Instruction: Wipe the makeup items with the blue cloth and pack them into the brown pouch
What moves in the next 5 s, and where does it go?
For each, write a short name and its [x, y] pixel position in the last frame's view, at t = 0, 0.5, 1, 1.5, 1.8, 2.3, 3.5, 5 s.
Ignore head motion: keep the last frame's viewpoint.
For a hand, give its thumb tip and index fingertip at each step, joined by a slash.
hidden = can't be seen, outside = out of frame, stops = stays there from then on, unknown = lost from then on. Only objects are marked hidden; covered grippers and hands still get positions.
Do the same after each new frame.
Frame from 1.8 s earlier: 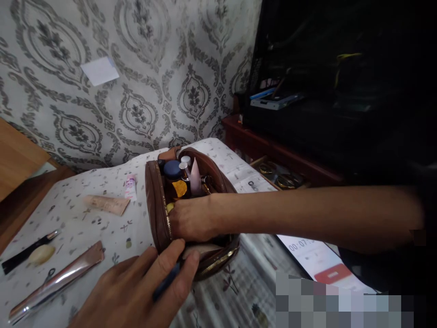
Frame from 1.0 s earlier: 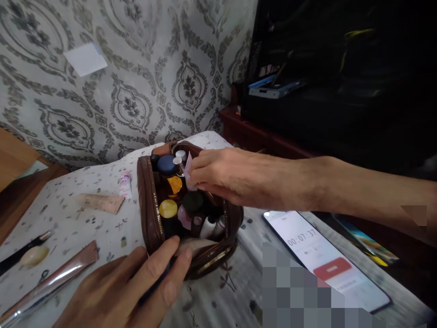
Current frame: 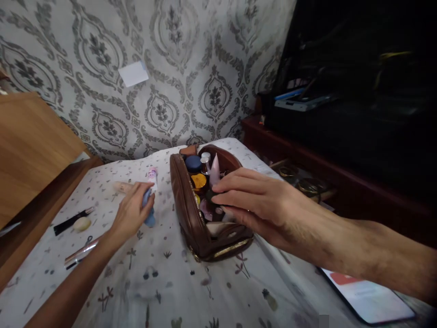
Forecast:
blue cloth: [148, 208] [155, 187] [146, 192] [131, 273] [121, 275] [113, 283] [116, 288] [113, 284]
white tube with pink cap: [152, 177] [156, 174] [147, 177] [145, 259] [143, 281] [144, 287] [146, 279] [141, 283]
left hand: [153, 192]/[155, 185] [161, 179]/[150, 174] [153, 177]/[144, 180] [146, 231]/[140, 248] [126, 237]/[140, 237] [129, 253]/[147, 244] [134, 254]/[136, 259] [127, 258]/[140, 248]
right hand: [226, 207]/[216, 215] [255, 236]/[234, 237] [164, 281]/[154, 268] [133, 253]/[145, 244] [132, 261]/[138, 261] [124, 282]/[133, 267] [126, 287]/[150, 268] [122, 289]/[135, 271]

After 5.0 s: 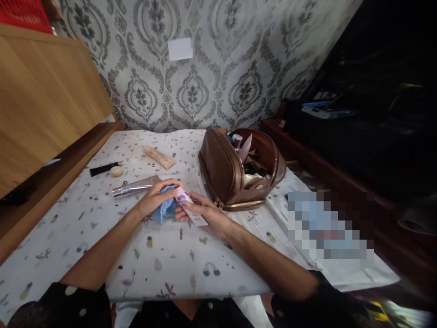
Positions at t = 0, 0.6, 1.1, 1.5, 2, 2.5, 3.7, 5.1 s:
blue cloth: [165, 206] [177, 193] [192, 201] [184, 193] [183, 199] [179, 195] [167, 185] [216, 183]
white tube with pink cap: [190, 207] [191, 203] [191, 185] [194, 200] [196, 198] [193, 191] [194, 182] [234, 135]
left hand: [180, 190]/[183, 190] [179, 192]/[176, 174] [189, 215]/[206, 201] [181, 197]/[188, 186] [189, 194]/[187, 186] [187, 198]/[184, 186] [170, 189]/[170, 176] [199, 183]/[229, 164]
right hand: [184, 203]/[181, 202] [189, 190]/[185, 196] [193, 189]/[196, 195] [194, 186]/[190, 192] [198, 185]/[194, 184] [198, 182]/[190, 187] [201, 192]/[203, 178] [235, 138]/[232, 133]

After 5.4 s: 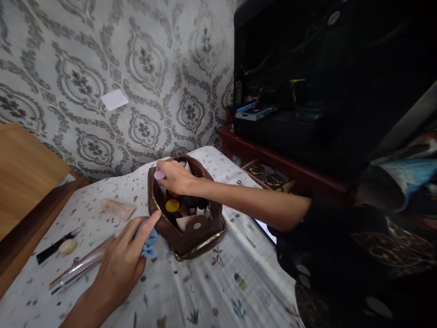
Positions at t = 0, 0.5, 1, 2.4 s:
white tube with pink cap: [160, 176] [162, 179] [162, 186] hidden
right hand: [161, 178]/[158, 176] [165, 184]/[160, 182] [170, 187]/[165, 189] [158, 184]/[157, 182]

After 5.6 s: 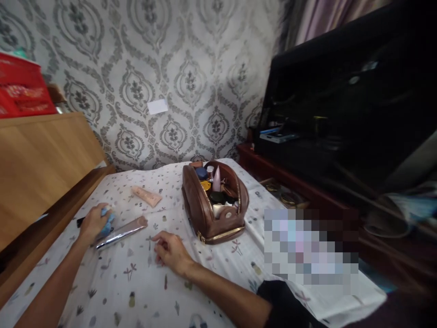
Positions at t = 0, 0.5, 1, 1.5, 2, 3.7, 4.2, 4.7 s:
blue cloth: [106, 223] [161, 239] [155, 244] [159, 242] [160, 240] [201, 220] stops
small cream-yellow jar: hidden [169, 222] [166, 229] [167, 224] [163, 223] [233, 164] [218, 178] hidden
left hand: [112, 207]/[111, 205] [166, 225]/[165, 217] [157, 220]/[153, 227] [163, 224]/[162, 222] [163, 225]/[163, 218] [202, 222]/[220, 213] unknown
right hand: [153, 247]/[151, 243] [169, 214]/[166, 226] [167, 222]/[163, 232] [167, 219]/[168, 226] [166, 220]/[167, 224] [238, 189]/[241, 181] [213, 195]/[217, 195] [213, 200]/[220, 201]

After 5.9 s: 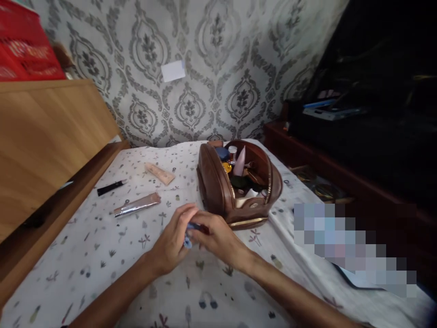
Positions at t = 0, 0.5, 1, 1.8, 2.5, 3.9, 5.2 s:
blue cloth: [190, 233] [140, 193] [145, 198] [153, 207] [163, 210] [156, 215] [164, 215]
black tube with silver cap: [111, 188] [111, 188] [117, 188] [160, 200] [171, 201] [172, 212] [176, 211]
left hand: [192, 235]/[197, 209] [134, 193]/[140, 180] [112, 190]/[114, 190] [148, 202]/[160, 199] [164, 208]/[173, 195] [158, 196]/[156, 204] [174, 220]/[168, 213]
right hand: [186, 231]/[184, 237] [170, 213]/[179, 225] [169, 223]/[175, 232] [173, 205]/[172, 203] [177, 207]/[178, 202] [170, 225]/[174, 217] [177, 214]/[184, 225]

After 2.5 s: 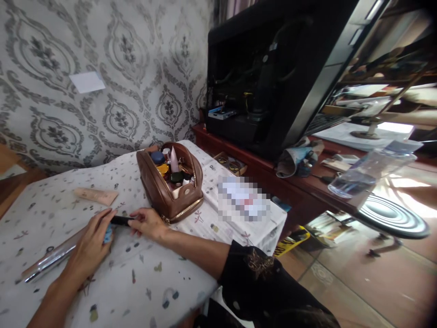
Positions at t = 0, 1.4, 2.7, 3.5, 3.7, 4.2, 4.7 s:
blue cloth: [107, 234] [98, 244] [110, 239] [109, 249] [114, 254] [114, 246] [103, 242]
black tube with silver cap: [119, 220] [121, 232] [126, 229] [126, 217] [128, 225] [131, 226] [134, 231]
left hand: [108, 231]/[117, 212] [95, 220]/[96, 232] [124, 239]/[115, 234] [117, 231]/[119, 228] [117, 225]/[128, 222] [121, 224]/[114, 230] [97, 218]/[108, 215]
right hand: [124, 223]/[125, 217] [116, 245]/[122, 235] [122, 229]/[135, 237] [119, 240]/[120, 223] [118, 236]/[118, 224] [118, 234]/[126, 224] [112, 241]/[117, 233]

